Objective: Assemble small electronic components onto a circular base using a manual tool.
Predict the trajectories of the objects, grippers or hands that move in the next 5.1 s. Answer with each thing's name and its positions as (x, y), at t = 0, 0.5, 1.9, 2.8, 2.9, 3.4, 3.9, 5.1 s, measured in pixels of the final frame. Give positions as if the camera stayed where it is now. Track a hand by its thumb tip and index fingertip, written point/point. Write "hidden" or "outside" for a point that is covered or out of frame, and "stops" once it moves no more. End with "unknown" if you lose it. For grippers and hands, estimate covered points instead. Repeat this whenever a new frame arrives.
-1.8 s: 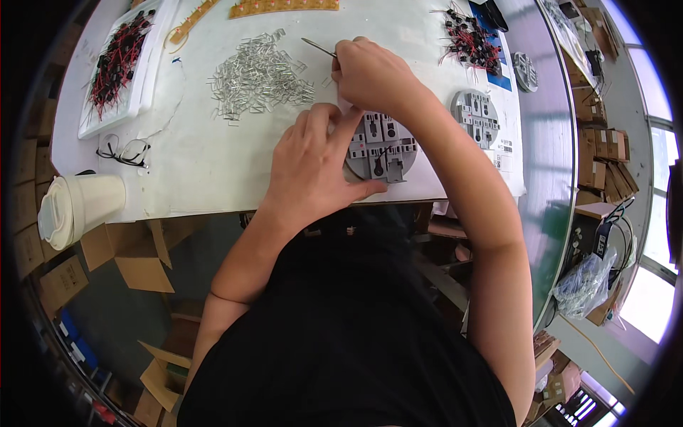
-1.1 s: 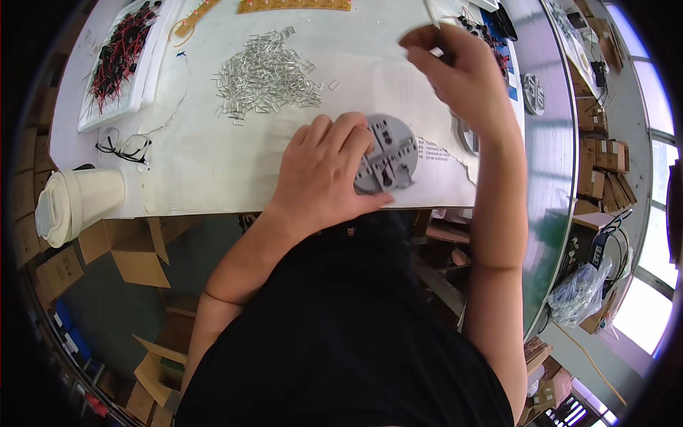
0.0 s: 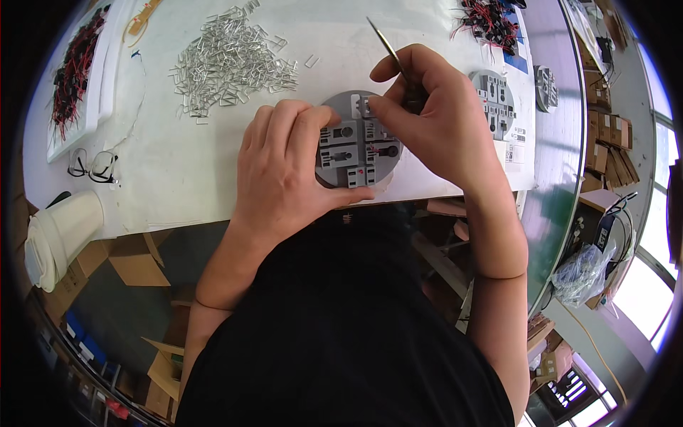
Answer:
gray circular plastic base: (356, 142) (357, 140) (350, 141) (355, 143) (351, 142) (370, 141) (337, 141) (356, 123)
gray circular plastic base: (545, 89) (545, 89) (545, 89) (545, 89) (545, 89) (550, 143) (494, 87) (495, 89)
slim metal hand tool: (398, 64) (405, 63) (365, 137) (366, 174) (416, 185) hidden hidden (408, 128)
small green-handled tool: hidden hidden (293, 115) (361, 114) (350, 110) (358, 95) hidden hidden
left hand: (362, 186)/(334, 121) (362, 189)/(331, 118) (307, 129)/(308, 84) (356, 118)/(360, 104) (344, 121)/(346, 102) (355, 180)/(403, 82) (354, 190)/(323, 98) (348, 173)/(314, 88)
right hand: (374, 103)/(379, 80) (378, 97)/(388, 92) (368, 146)/(366, 114) (386, 157)/(393, 134) (434, 158)/(449, 135) (538, 142)/(560, 139) (487, 111)/(494, 82) (421, 132)/(419, 139)

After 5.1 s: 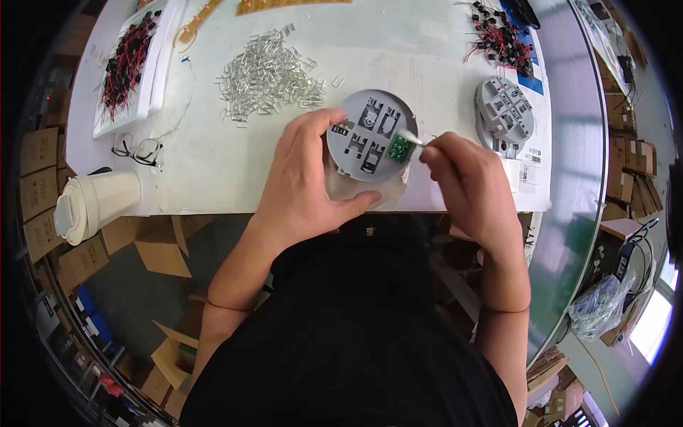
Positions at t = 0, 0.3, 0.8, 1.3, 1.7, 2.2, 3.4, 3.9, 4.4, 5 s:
gray circular plastic base: (371, 137) (369, 135) (366, 136) (364, 136) (364, 135) (364, 138) (588, 138) (579, 199) stops
gray circular plastic base: (505, 108) (505, 108) (505, 108) (505, 108) (505, 108) (505, 108) (505, 108) (505, 95) (356, 157) (375, 144)
slim metal hand tool: (419, 143) (367, 147) (364, 145) (362, 144) (356, 139) (357, 139) (617, 151) (521, 134) (378, 71) (414, 49)
small green-handled tool: hidden hidden hidden hidden hidden hidden (347, 144) hidden hidden (353, 123)
left hand: (367, 184)/(337, 105) (365, 189)/(343, 98) (367, 189)/(344, 97) (367, 190)/(344, 97) (369, 187)/(346, 98) (369, 189)/(348, 98) (337, 138)/(342, 126) (343, 172)/(349, 149) (334, 190)/(347, 136) (364, 188)/(369, 123)
right hand: (429, 146)/(430, 155) (382, 152)/(408, 163) (379, 149)/(405, 161) (377, 147)/(404, 156) (376, 147)/(400, 156) (380, 147)/(400, 155) (599, 137)/(597, 137) (501, 128)/(506, 117) (374, 91)/(367, 79) (388, 82)/(394, 76)

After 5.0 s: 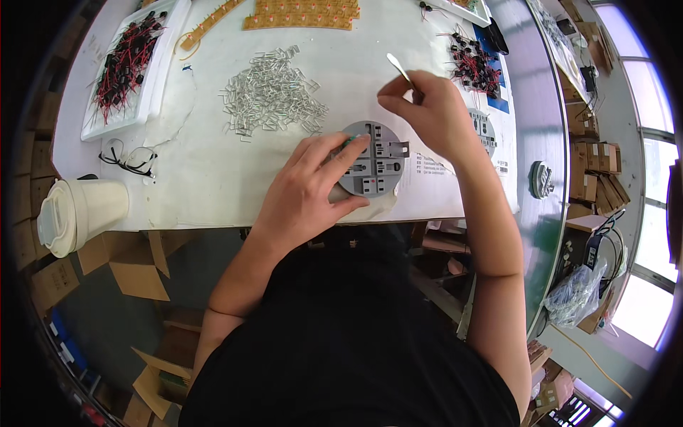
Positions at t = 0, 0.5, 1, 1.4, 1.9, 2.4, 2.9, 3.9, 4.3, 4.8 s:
slim metal hand tool: (406, 77) (400, 98) (368, 105) (361, 106) (388, 109) (403, 105) (389, 109) (436, 107) (432, 61) (431, 72)
small green-handled tool: (350, 141) (349, 139) hidden hidden hidden (353, 143) (352, 147) hidden hidden (384, 131)
left hand: (357, 200)/(367, 141) (360, 200)/(365, 140) (347, 199)/(355, 144) (341, 194)/(348, 139) (354, 198)/(361, 141) (352, 160)/(359, 132) (345, 154)/(356, 134) (371, 161)/(385, 126) (376, 159)/(384, 117) (371, 152)/(369, 110)
right hand: (382, 105)/(386, 100) (383, 120)/(394, 125) (370, 128)/(380, 127) (365, 130)/(374, 130) (379, 130)/(390, 137) (382, 129)/(386, 132) (379, 137)/(383, 136) (421, 107)/(420, 102) (438, 81)/(436, 75) (430, 82)/(431, 77)

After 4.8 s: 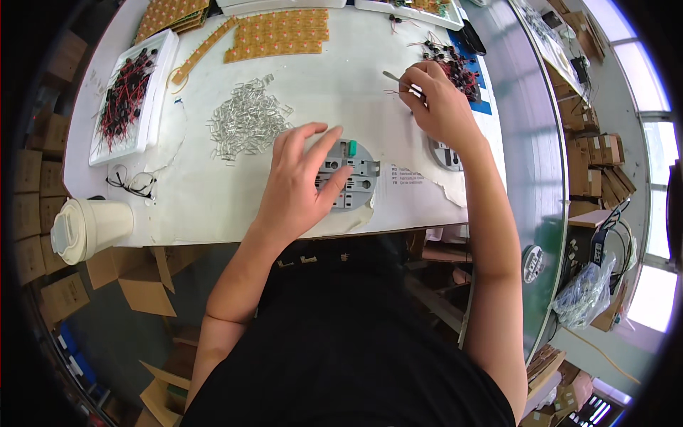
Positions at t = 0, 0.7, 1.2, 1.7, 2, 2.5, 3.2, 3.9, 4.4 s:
slim metal hand tool: (403, 83) (431, 152) (423, 176) (427, 182) (421, 184) (359, 194) (364, 201) (363, 219) (411, 166)
small green-handled tool: (351, 148) (351, 148) (351, 148) (351, 148) (351, 148) (351, 148) (351, 148) (327, 152) (309, 155)
small black component with red and black wires: (418, 97) (374, 155) (368, 175) (369, 181) (370, 183) (367, 182) (366, 181) hidden hidden
left hand: (345, 168)/(338, 128) (352, 170)/(353, 150) (354, 179)/(349, 169) (347, 183)/(341, 186) (343, 185)/(337, 187) (341, 192)/(337, 174) (342, 211)/(336, 154) (340, 209)/(360, 133) (355, 205)/(338, 128)
right hand: (403, 93)/(404, 88) (374, 165)/(374, 144) (368, 188)/(369, 167) (368, 191)/(370, 173) (368, 193)/(372, 175) (378, 191)/(375, 180) (379, 191)/(362, 169) (378, 212)/(374, 182) (421, 164)/(396, 162)

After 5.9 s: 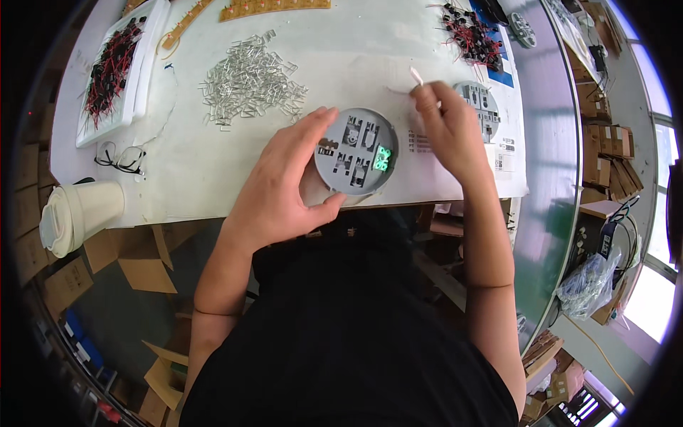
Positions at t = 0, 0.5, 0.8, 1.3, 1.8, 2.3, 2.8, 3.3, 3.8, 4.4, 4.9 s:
gray circular plastic base: (355, 152) (363, 142) (364, 142) (364, 142) (362, 143) (359, 141) (360, 141) (359, 145) (364, 145) (392, 126) (568, 190)
slim metal hand tool: (423, 85) (362, 148) (364, 152) (360, 151) (356, 148) (352, 142) (353, 142) (363, 147) (363, 173) hidden hidden
small green-handled tool: hidden hidden hidden hidden hidden hidden hidden hidden hidden (361, 123) (301, 138)
left hand: (346, 197)/(340, 112) (354, 190)/(342, 108) (355, 189)/(343, 107) (352, 191)/(342, 108) (356, 190)/(343, 107) (358, 189)/(342, 105) (357, 189)/(343, 105) (358, 191)/(341, 107) (326, 171)/(322, 116) (366, 131)/(372, 96) (311, 142)/(314, 115)
right hand: (419, 99)/(415, 107) (377, 153)/(400, 158) (377, 156)/(400, 160) (374, 154)/(395, 159) (394, 155)/(395, 155) (400, 153)/(395, 150) (400, 160)/(397, 157) (388, 154)/(397, 152) (362, 184)/(371, 155) (388, 141)/(410, 115) (583, 192)/(581, 193)

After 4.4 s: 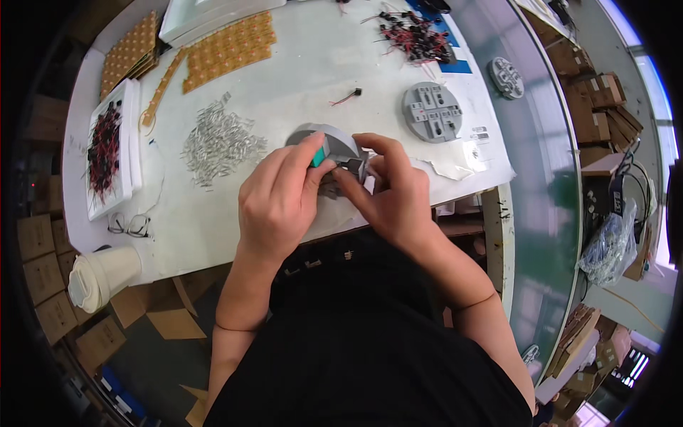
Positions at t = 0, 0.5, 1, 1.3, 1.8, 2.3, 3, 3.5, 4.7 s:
gray circular plastic base: (324, 159) (564, 156) (563, 183) stops
gray circular plastic base: (506, 78) (506, 78) (515, 90) (349, 156) (291, 200) (290, 195) (280, 190) (274, 194) (319, 181)
slim metal hand tool: hidden hidden hidden (423, 153) (278, 108) (272, 95) (338, 105) (341, 124) (334, 113)
small green-handled tool: (318, 157) (277, 181) (267, 182) (256, 190) (318, 162) (307, 160) (292, 158) (296, 160) (314, 152)
left hand: (322, 163)/(314, 133) (283, 184)/(277, 160) (275, 196)/(274, 182) (290, 219)/(266, 186) (339, 218)/(319, 164) (327, 221)/(308, 161) (322, 213)/(304, 157) (324, 212)/(305, 158) (319, 162)/(309, 143)
right hand: (345, 167)/(360, 136) (581, 153)/(579, 155) (510, 103)/(513, 103) (428, 149)/(424, 139) (282, 134)/(280, 122) (273, 118)/(272, 112) (330, 139)/(339, 134) (328, 153)/(345, 147) (325, 132)/(330, 136)

